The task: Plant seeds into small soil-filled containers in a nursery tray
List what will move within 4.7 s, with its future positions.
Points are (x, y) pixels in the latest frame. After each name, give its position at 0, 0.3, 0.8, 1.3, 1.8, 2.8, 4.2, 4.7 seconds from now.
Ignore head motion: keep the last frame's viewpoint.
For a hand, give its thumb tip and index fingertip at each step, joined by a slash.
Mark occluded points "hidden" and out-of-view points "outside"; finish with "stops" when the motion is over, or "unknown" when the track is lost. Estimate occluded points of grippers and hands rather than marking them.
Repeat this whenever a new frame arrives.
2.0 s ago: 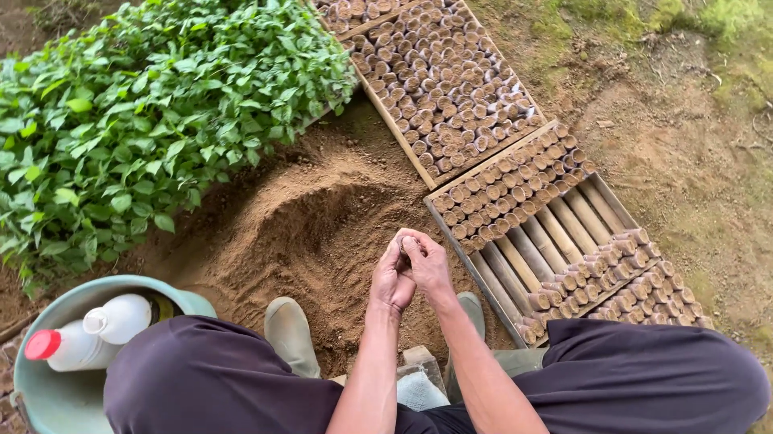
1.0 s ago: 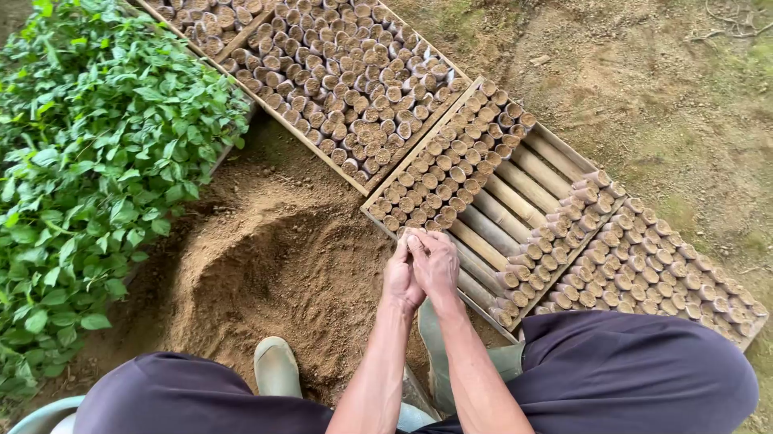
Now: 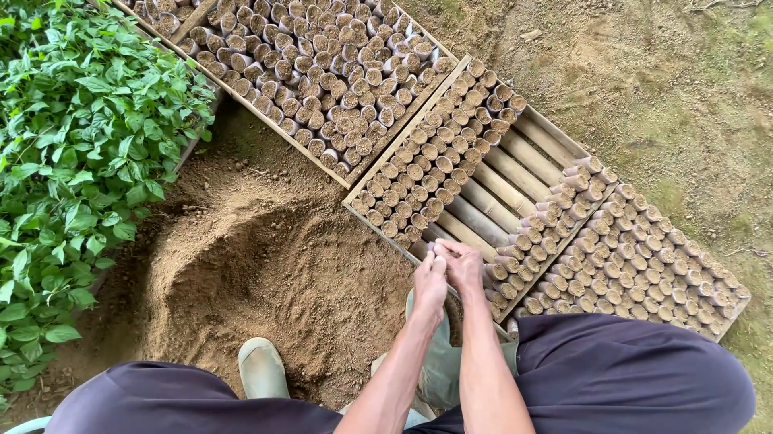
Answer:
small soil-filled plastic tube: (432, 248) (422, 249) (416, 251) (415, 252) hidden hidden hidden hidden
left hand: (442, 255)/(433, 248) (406, 268)/(405, 263) (372, 281)/(375, 279) (367, 278)/(370, 277) (342, 288)/(345, 285) (187, 401)/(193, 391) (169, 433)/(175, 412) outside/(170, 408)
right hand: (431, 246)/(433, 240) (423, 244)/(426, 238) (418, 247)/(418, 241) (423, 245)/(424, 240) (402, 241)/(402, 230) (261, 335)/(257, 333) (157, 416)/(165, 406) outside

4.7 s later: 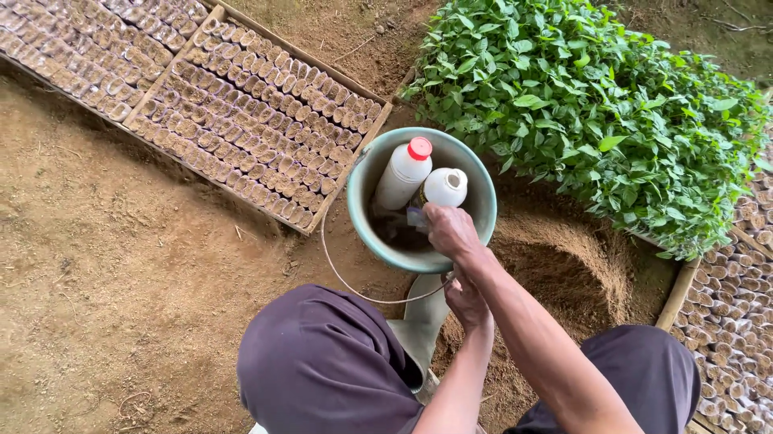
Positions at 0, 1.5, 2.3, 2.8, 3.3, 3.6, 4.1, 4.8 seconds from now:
small translucent purple plastic sleeve: (417, 217) (615, 330) (614, 355) (602, 364) (623, 372) (617, 372) (596, 359) (603, 360)
left hand: (459, 266)/(465, 267) (590, 323)/(589, 307) (611, 358)/(612, 352) (606, 358)/(614, 340) (619, 368)/(624, 366) (624, 371)/(622, 368) (600, 347)/(592, 352) (609, 364)/(597, 359)
right hand: (433, 223)/(430, 220) (631, 336)/(603, 355) (619, 358)/(609, 351) (608, 359)/(600, 363) (632, 366)/(619, 373) (621, 368)/(614, 367) (607, 360)/(602, 360) (610, 363)/(605, 362)

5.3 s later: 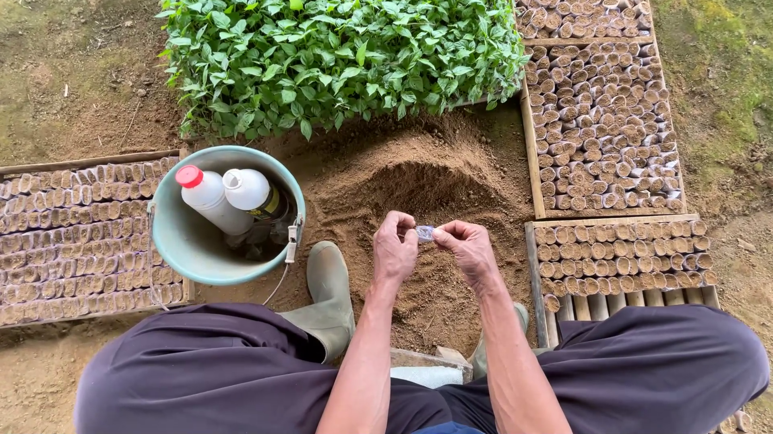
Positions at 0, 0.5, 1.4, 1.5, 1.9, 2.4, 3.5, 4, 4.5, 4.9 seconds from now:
small translucent purple plastic sleeve: (424, 233) (422, 239) (416, 237) (417, 238) (420, 238) (423, 237) (417, 230) (416, 228) (410, 233) (391, 236)
left hand: (408, 233)/(412, 226) (421, 239)/(417, 242) (422, 228)/(417, 224) (423, 228)/(418, 224) (428, 230)/(421, 229) (431, 236)/(423, 232) (407, 234)/(409, 234) (411, 232)/(416, 235) (406, 241)/(411, 240) (384, 244)/(389, 244)
right hand: (430, 231)/(432, 233) (420, 243)/(423, 245) (425, 226)/(423, 226) (425, 227)/(426, 228) (427, 225)/(427, 227) (430, 224)/(429, 233) (445, 219)/(445, 225) (412, 229)/(424, 224) (420, 233)/(417, 232) (404, 238)/(402, 233)

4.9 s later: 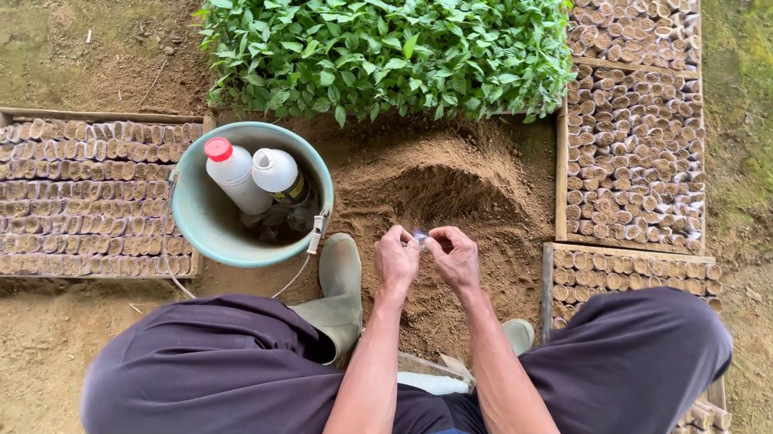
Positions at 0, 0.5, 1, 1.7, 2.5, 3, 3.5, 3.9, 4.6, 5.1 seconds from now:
small translucent purple plastic sleeve: (419, 239) (406, 229) (412, 234) (423, 242) (421, 245) (423, 244) (427, 251) stops
left hand: (412, 246)/(416, 247) (400, 238)/(403, 237) (402, 241)/(405, 242) (418, 249)/(422, 250) (415, 249)/(420, 250) (417, 248)/(422, 249) (421, 252)/(423, 250) (435, 250)/(434, 248) (422, 247)/(424, 246) (426, 247)/(428, 242)
right hand: (432, 243)/(431, 238) (398, 232)/(412, 202) (415, 266)/(409, 262) (442, 239)/(432, 239) (434, 240)/(425, 234) (433, 247)/(429, 239) (438, 243)/(434, 240) (432, 244)/(431, 239) (431, 255)/(434, 245) (429, 252)/(432, 246)

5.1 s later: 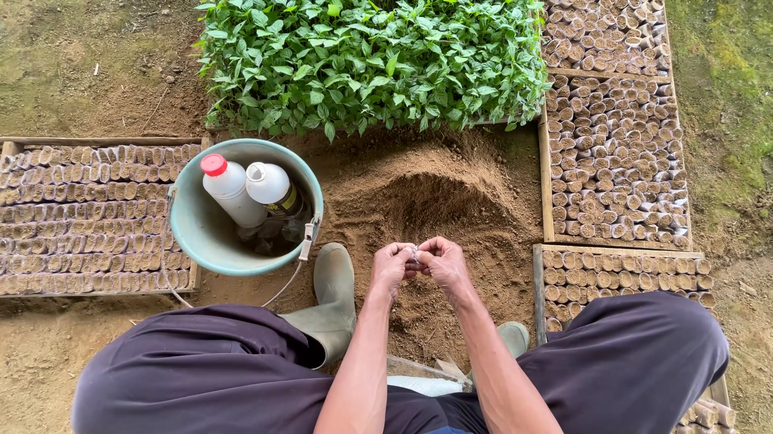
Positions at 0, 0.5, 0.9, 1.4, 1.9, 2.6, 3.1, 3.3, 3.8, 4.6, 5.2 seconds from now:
left hand: (413, 251)/(415, 247) (409, 249)/(409, 248) (409, 249)/(407, 250) (412, 243)/(412, 246) (407, 239)/(404, 240) (405, 242)/(399, 239) (415, 253)/(419, 252) (413, 251)/(416, 252) (412, 249)/(413, 247) (417, 261)/(419, 256) (407, 257)/(412, 252)
right hand: (414, 256)/(418, 250) (415, 256)/(419, 251) (416, 257)/(419, 250) (418, 254)/(419, 245) (416, 248)/(417, 247) (430, 239)/(430, 241) (421, 244)/(420, 250) (420, 247)/(419, 252) (420, 251)/(422, 258) (420, 254)/(422, 262) (417, 258)/(419, 263)

